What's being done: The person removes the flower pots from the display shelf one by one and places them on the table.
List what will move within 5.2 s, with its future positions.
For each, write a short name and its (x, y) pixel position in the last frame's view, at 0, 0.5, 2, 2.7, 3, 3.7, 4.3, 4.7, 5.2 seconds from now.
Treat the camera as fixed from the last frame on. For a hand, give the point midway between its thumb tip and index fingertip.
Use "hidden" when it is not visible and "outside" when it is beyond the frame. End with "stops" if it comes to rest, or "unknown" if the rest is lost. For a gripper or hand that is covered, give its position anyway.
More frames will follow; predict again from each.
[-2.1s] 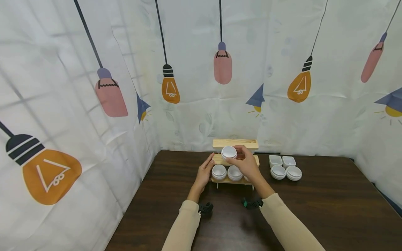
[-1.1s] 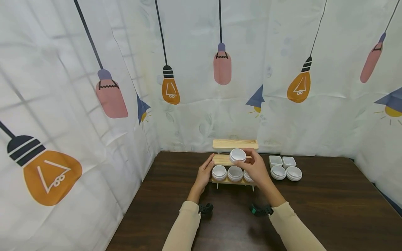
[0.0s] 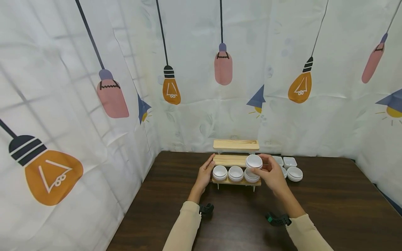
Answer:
round white flower pot: (254, 162) (262, 165) (281, 179) (286, 183) (286, 184) (284, 186) stops
right hand: (249, 164) (257, 166) (278, 181) (283, 184) (283, 184) (281, 187) stops

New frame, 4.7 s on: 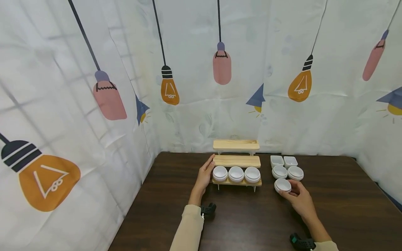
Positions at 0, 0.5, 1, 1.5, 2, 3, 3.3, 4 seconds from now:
right hand: (279, 187) (279, 187) (279, 187) (279, 186) (280, 186) (274, 180) (263, 178) (251, 170)

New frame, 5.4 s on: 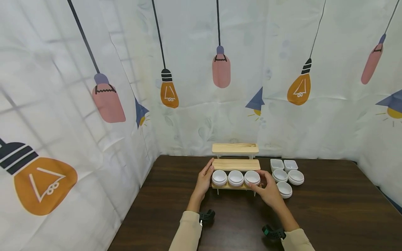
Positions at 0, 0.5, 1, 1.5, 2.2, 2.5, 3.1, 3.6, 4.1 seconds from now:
round white flower pot: (252, 178) (252, 179) (253, 179) (254, 179) (257, 178) (260, 177) (269, 173) (274, 171) (277, 171)
right hand: (247, 179) (247, 179) (248, 179) (249, 179) (252, 178) (254, 177) (265, 173) (270, 172) (272, 171)

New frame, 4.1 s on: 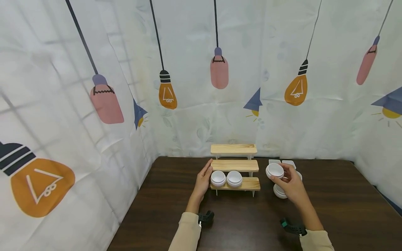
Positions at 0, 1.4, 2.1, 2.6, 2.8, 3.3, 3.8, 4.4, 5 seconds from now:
round white flower pot: (275, 171) (294, 179) (299, 185) (301, 188) (301, 190) stops
right hand: (271, 172) (290, 181) (296, 187) (298, 190) (298, 190) (297, 191) (296, 191) (296, 192) (299, 187)

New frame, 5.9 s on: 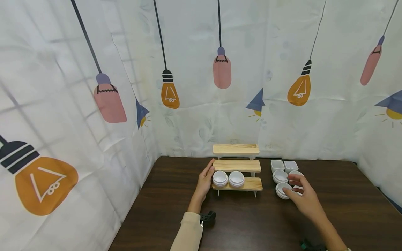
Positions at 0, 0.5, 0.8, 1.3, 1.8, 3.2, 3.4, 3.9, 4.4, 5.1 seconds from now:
right hand: (281, 183) (260, 185) (252, 185) (241, 183) (234, 182) stops

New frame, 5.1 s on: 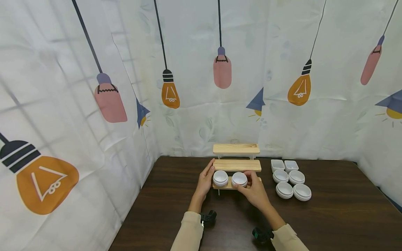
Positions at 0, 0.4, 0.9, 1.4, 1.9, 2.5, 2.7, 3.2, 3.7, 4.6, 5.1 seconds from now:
round white flower pot: (239, 180) (240, 180) (244, 180) (248, 181) (253, 181) (261, 182) (264, 183) (269, 184) (274, 186) (283, 191) (289, 194)
right hand: (233, 181) (235, 181) (238, 181) (242, 182) (248, 183) (255, 183) (258, 183) (264, 184) (268, 187) (278, 192) (283, 195)

